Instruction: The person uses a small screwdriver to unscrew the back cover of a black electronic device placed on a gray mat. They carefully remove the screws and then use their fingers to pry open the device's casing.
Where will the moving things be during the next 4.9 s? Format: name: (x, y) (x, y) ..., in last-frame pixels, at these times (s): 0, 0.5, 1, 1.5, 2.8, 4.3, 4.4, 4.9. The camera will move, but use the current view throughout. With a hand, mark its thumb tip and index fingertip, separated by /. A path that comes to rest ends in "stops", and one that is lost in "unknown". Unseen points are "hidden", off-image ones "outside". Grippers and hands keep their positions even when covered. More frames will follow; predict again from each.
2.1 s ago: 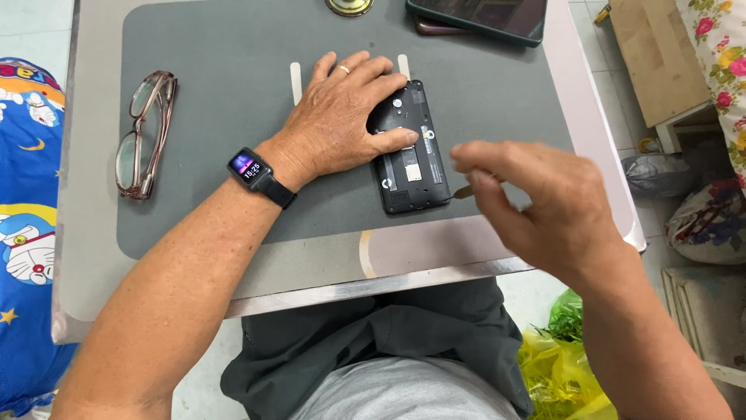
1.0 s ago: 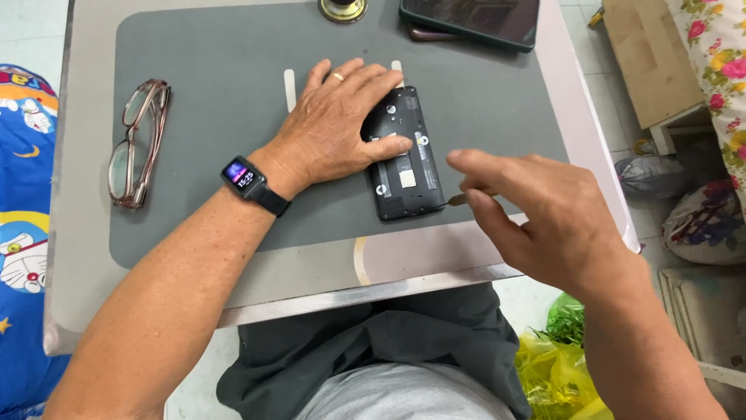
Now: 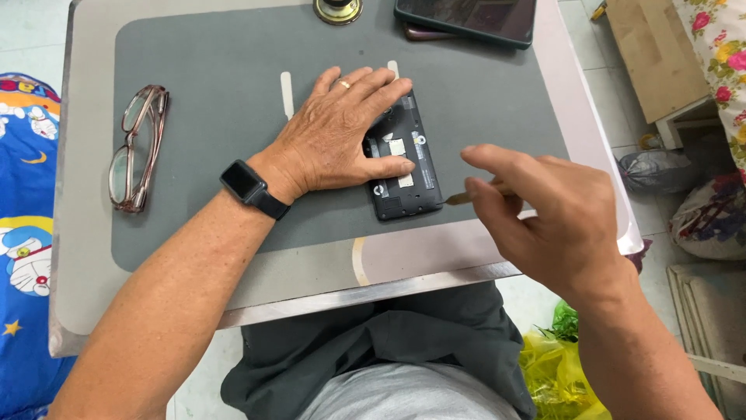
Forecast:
small brass-colored screwdriver: (480, 194) (465, 199) (455, 202) hidden (444, 198) (439, 203) stops
right hand: (475, 177)/(469, 161) (468, 179)/(455, 165) (461, 179)/(441, 172) (441, 183)/(433, 194) (447, 195)/(417, 169) (450, 198)/(409, 178) (436, 191)/(416, 175) (448, 195)/(410, 173)

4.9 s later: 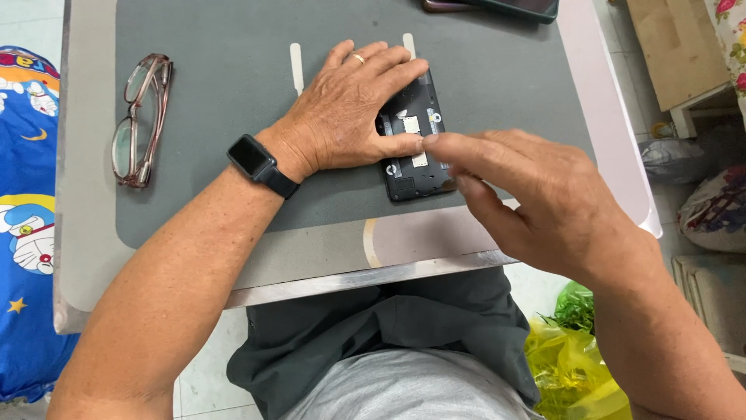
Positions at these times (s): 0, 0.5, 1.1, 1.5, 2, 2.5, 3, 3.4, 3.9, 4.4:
right hand: (468, 174)/(430, 149) (465, 150)/(452, 133) (448, 165)/(445, 137) (466, 156)/(442, 141) (460, 177)/(439, 141) (460, 164)/(444, 147) (470, 158)/(449, 132) (474, 180)/(439, 158) (463, 170)/(453, 138) (462, 165)/(458, 140)

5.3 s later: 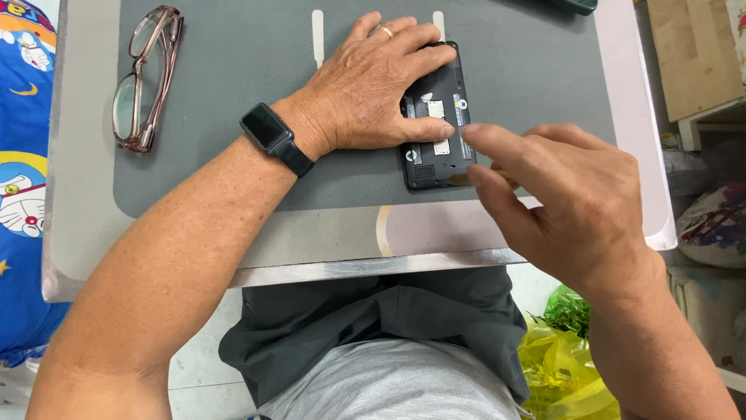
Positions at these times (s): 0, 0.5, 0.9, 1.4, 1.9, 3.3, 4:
small brass-colored screwdriver: (480, 175) (486, 174) (453, 177) (454, 179) (479, 166) (464, 168) (472, 168)
right hand: (482, 154)/(471, 136) (463, 154)/(451, 140) (449, 145)/(433, 130) (478, 164)/(428, 142) (460, 155)/(445, 128) (449, 161)/(421, 134) (457, 147)/(448, 117)

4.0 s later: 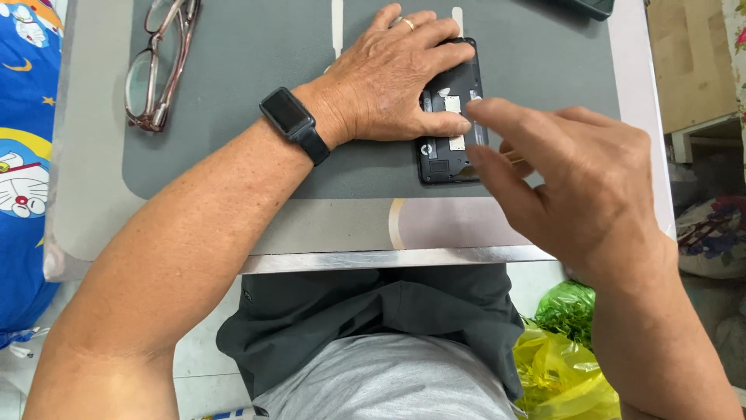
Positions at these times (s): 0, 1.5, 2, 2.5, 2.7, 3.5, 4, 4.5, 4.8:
small brass-colored screwdriver: (494, 163) (477, 168) (480, 163) (481, 165) (504, 156) (481, 168) (489, 166) (481, 165) (481, 168)
right hand: (480, 142)/(474, 111) (501, 146)/(457, 129) (490, 146)/(459, 125) (480, 134)/(475, 117) (469, 151)/(474, 108) (505, 145)/(453, 131) (485, 165)/(456, 126) (473, 151)/(462, 122) (505, 147)/(463, 121)

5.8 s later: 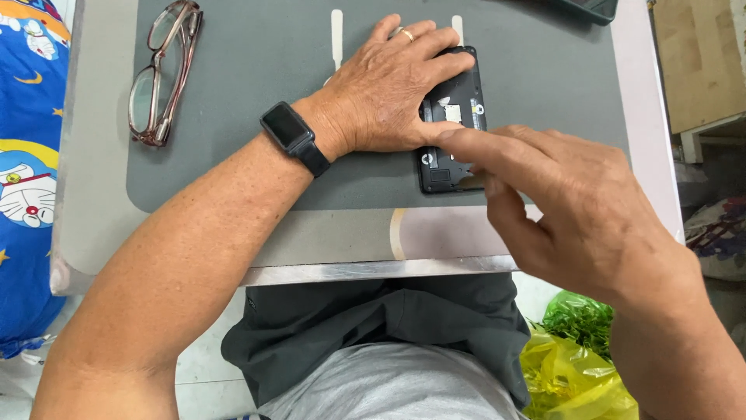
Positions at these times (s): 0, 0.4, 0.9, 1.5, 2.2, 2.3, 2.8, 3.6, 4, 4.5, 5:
small brass-colored screwdriver: (476, 181) (475, 181) (472, 179) (475, 179) (448, 189) (450, 188) (455, 185) (449, 182) (442, 184) (457, 173) (448, 180)
right hand: (505, 170)/(441, 136) (498, 168)/(447, 137) (478, 154)/(462, 134) (489, 159)/(471, 127) (466, 170)/(444, 148) (469, 166)/(448, 142) (471, 161)/(446, 139) (469, 145)/(421, 138) (467, 172)/(414, 145) (439, 158)/(420, 125) (466, 156)/(434, 131)

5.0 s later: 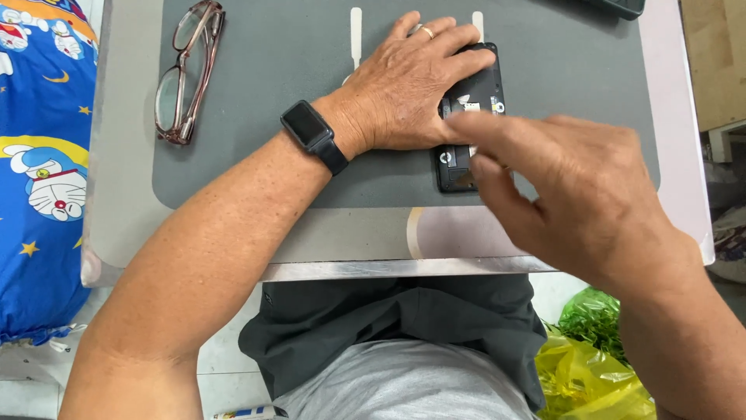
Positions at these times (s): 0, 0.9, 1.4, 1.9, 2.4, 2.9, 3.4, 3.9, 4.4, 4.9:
small brass-colored screwdriver: (469, 178) (479, 178) (497, 172) (478, 179) hidden hidden hidden hidden hidden hidden
left hand: (484, 133)/(485, 69) (484, 121)/(487, 70) (485, 126)/(487, 68) (484, 125)/(488, 68) (483, 112)/(486, 55) (468, 100)/(482, 50) (469, 111)/(480, 47) (467, 107)/(481, 53) stops
right hand: (488, 154)/(456, 129) (491, 160)/(448, 137) (476, 147)/(471, 136) (479, 154)/(456, 135) (496, 171)/(435, 151) (481, 154)/(449, 157) (463, 159)/(441, 141) (489, 175)/(428, 175) (480, 143)/(454, 158) (478, 145)/(457, 161)

